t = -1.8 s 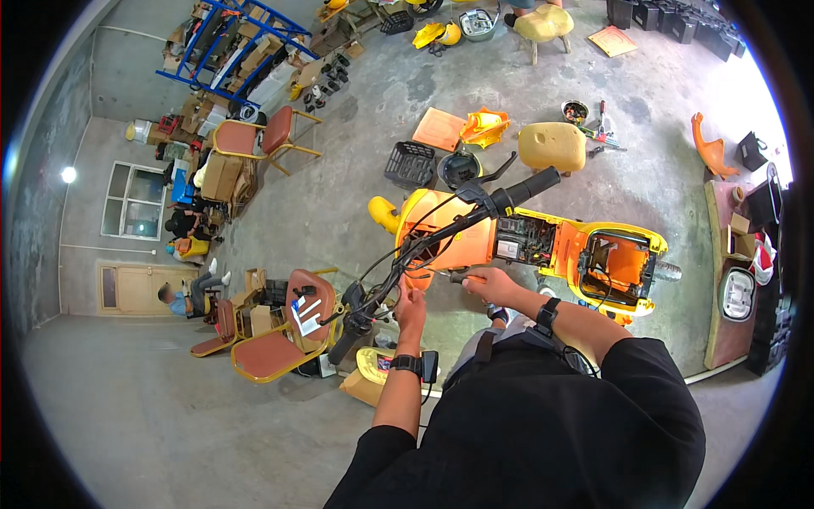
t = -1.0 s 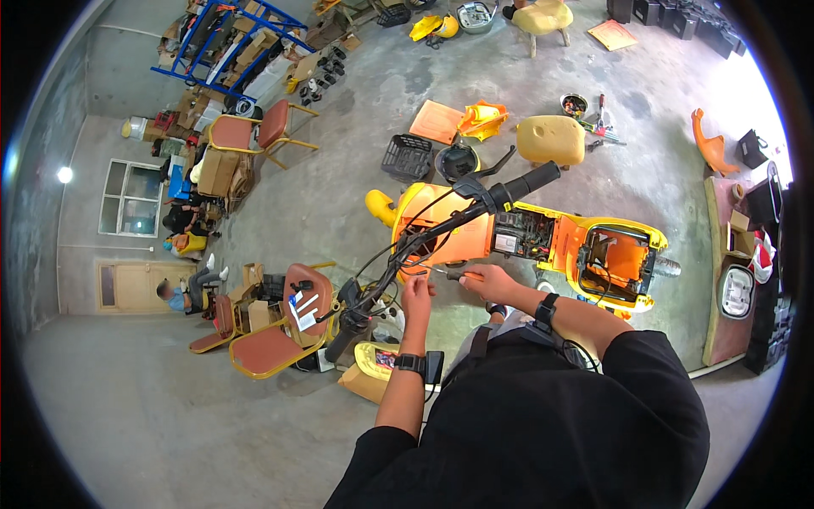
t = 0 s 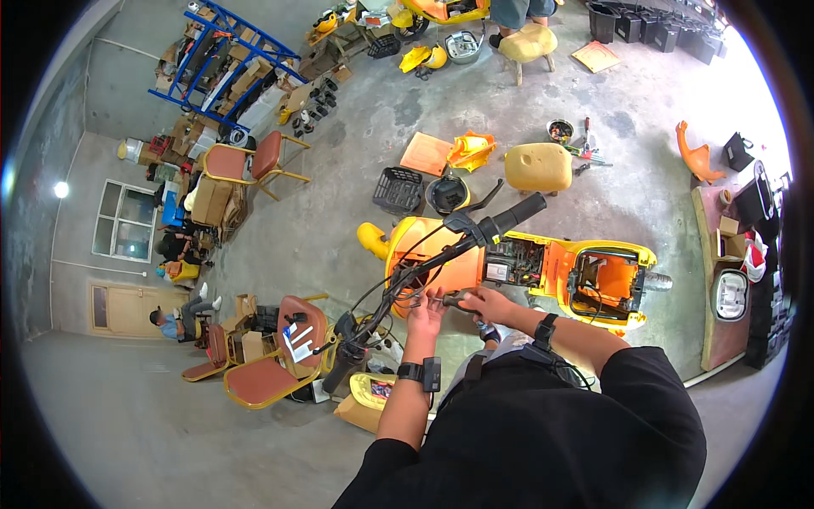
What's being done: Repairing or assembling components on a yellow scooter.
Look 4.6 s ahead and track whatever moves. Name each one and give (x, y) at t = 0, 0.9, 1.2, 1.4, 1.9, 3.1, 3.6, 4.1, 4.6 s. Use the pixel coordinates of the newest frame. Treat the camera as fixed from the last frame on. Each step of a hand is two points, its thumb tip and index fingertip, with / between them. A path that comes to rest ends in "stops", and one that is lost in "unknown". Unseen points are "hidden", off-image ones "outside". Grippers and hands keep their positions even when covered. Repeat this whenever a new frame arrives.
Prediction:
right hand: (465, 300)/(467, 298) (462, 309)/(464, 301) (462, 303)/(466, 297) (463, 305)/(466, 306) (465, 303)/(466, 305) (459, 302)/(461, 307) (456, 318)/(458, 304) (455, 318)/(458, 305) (460, 303)/(459, 300)

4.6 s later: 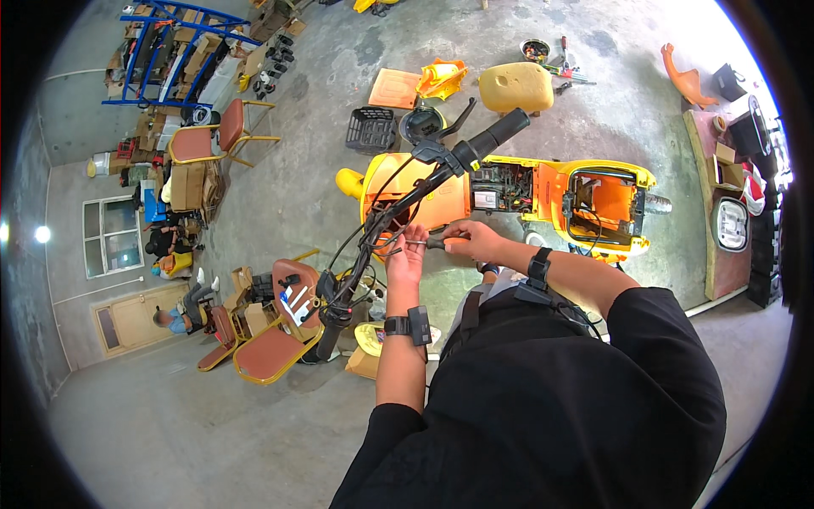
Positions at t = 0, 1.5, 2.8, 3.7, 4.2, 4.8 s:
screwdriver with black and orange handle: (434, 241) (405, 237) hidden hidden hidden hidden
left hand: (397, 233)/(407, 226) (387, 269)/(383, 263) (386, 261)/(372, 233) (410, 248)/(404, 227) stops
right hand: (448, 240)/(447, 236) (400, 247)/(401, 242) (419, 213)/(411, 225) (433, 197)/(423, 202) (436, 192)/(421, 195) (434, 200)/(420, 203)

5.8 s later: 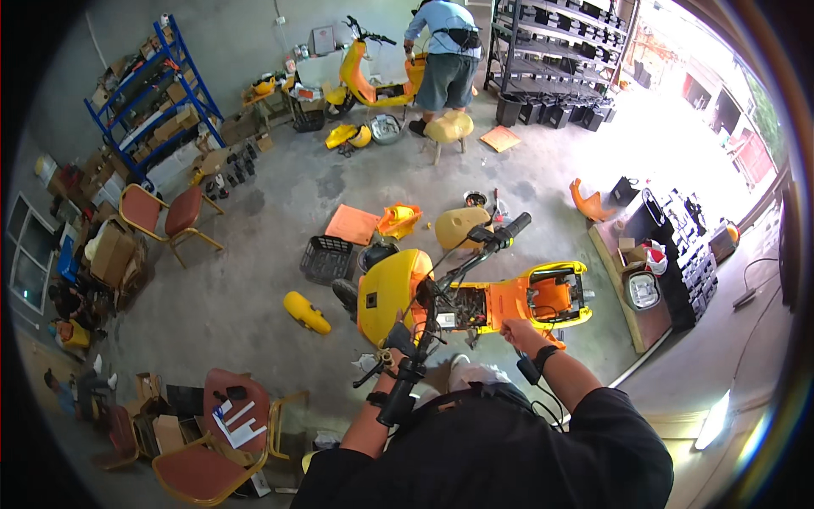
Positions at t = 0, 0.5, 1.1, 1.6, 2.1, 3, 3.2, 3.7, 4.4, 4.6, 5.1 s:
screwdriver with black and orange handle: hidden hidden (437, 487) (430, 458) (411, 444) hidden hidden hidden hidden hidden (441, 320)
left hand: (424, 336)/(418, 325) (405, 411)/(396, 405) (442, 479)/(443, 483) (437, 450)/(438, 453) (423, 436)/(425, 443) (420, 414)/(417, 415) (433, 385)/(432, 379) (413, 332)/(395, 323) (408, 318)/(396, 317) (406, 322)/(389, 313) (401, 325)/(384, 317)
right hand: (500, 326)/(502, 329) (490, 282)/(486, 285) (459, 281)/(454, 286) (468, 287)/(466, 292) (495, 301)/(491, 304) (429, 344)/(426, 319) (424, 341)/(423, 315) (418, 343)/(414, 318) (421, 333)/(414, 325) (425, 314)/(415, 316) (437, 314)/(427, 314)

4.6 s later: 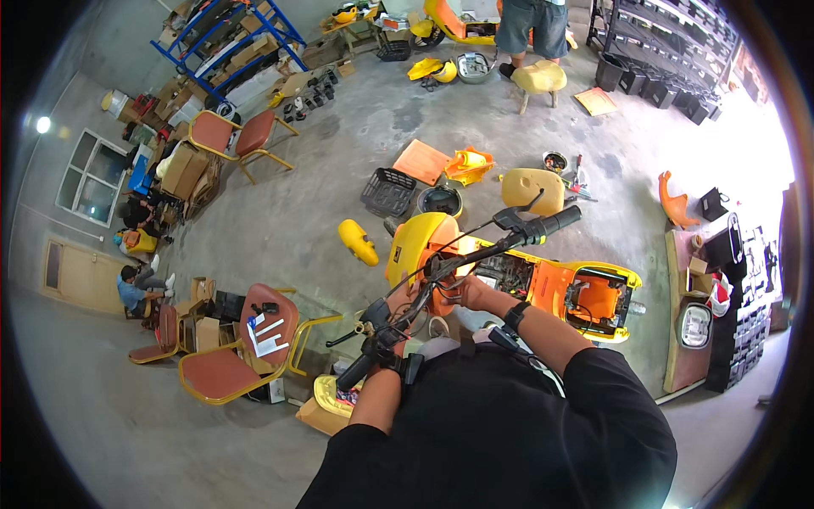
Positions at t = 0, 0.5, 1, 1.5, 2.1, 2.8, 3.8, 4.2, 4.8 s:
yellow scooter front fairing panel: (413, 248) (410, 247) (402, 249) (393, 250) (399, 252) (388, 246) (398, 261) (398, 261) (403, 254)
left hand: (420, 286)/(409, 272) (416, 287)/(404, 274) (402, 283)/(394, 279) (387, 279)/(377, 286) (406, 294)/(393, 286) (363, 286)/(355, 282) (430, 327)/(432, 319) (431, 374)/(441, 355) (410, 307)/(402, 270)
right hand: (448, 280)/(439, 280) (460, 283)/(450, 281) (445, 303)/(443, 286) (450, 303)/(448, 291) (449, 296)/(447, 297) (438, 305)/(444, 293) (457, 325)/(459, 306) (427, 375)/(424, 365) (490, 444)/(498, 442)

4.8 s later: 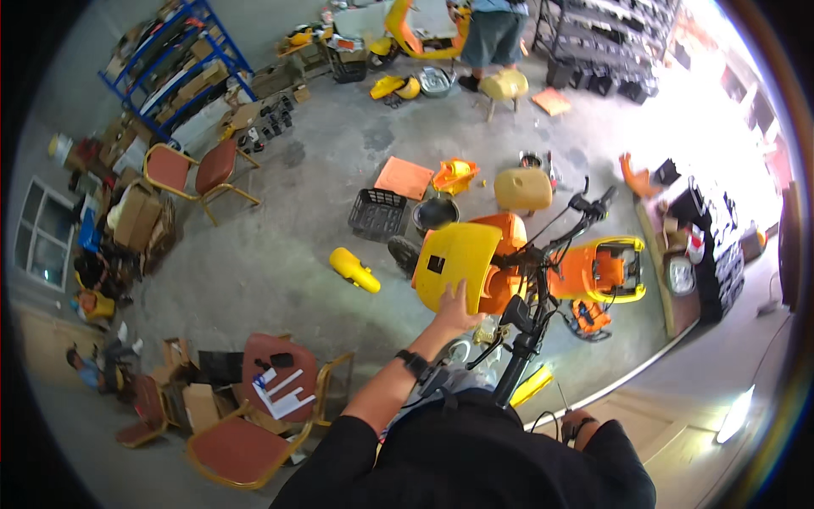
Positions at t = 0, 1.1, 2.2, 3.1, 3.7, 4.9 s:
screwdriver with black and orange handle: hidden (441, 449) (448, 424) (450, 374) (476, 338) (457, 321)
yellow scooter front fairing panel: (455, 262) (412, 230) (431, 171) (331, 191) (303, 181) (368, 187)
left hand: (476, 315)/(457, 280) (392, 247)/(403, 224) (419, 138)/(433, 134) (282, 178)/(299, 158) (218, 195)/(235, 163) (289, 196)/(316, 163)
right hand: (562, 424)/(566, 420) (427, 454)/(421, 460) (428, 433)/(427, 435) (443, 387)/(444, 394) (463, 334)/(472, 324) (447, 315)/(468, 306)

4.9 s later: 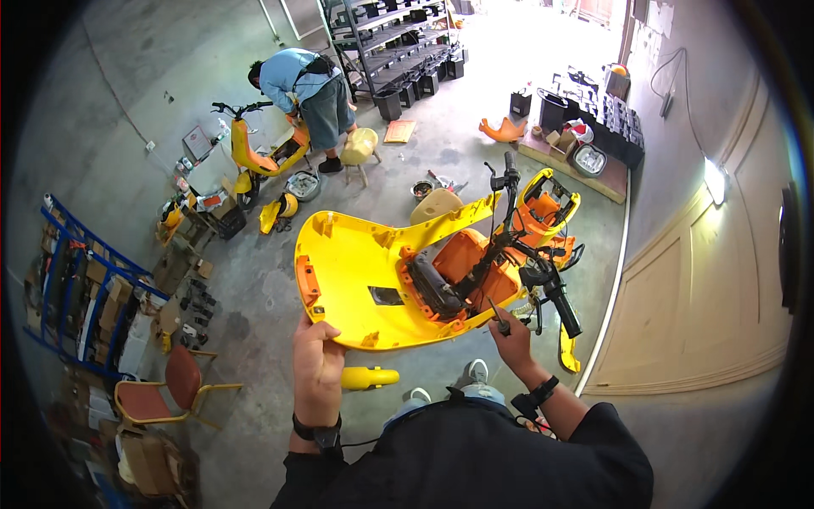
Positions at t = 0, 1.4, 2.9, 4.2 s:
screwdriver with black and orange handle: (500, 321) (507, 337) (484, 308) (464, 242)
yellow scooter front fairing panel: (379, 282) (402, 288) (409, 279) (403, 284)
left hand: (333, 331)/(327, 293) (374, 339)/(373, 312) (363, 296)/(362, 285) (365, 305)/(368, 289)
right hand: (491, 323)/(497, 305) (500, 352)/(507, 346) (484, 321)/(488, 320) (470, 228)/(481, 229)

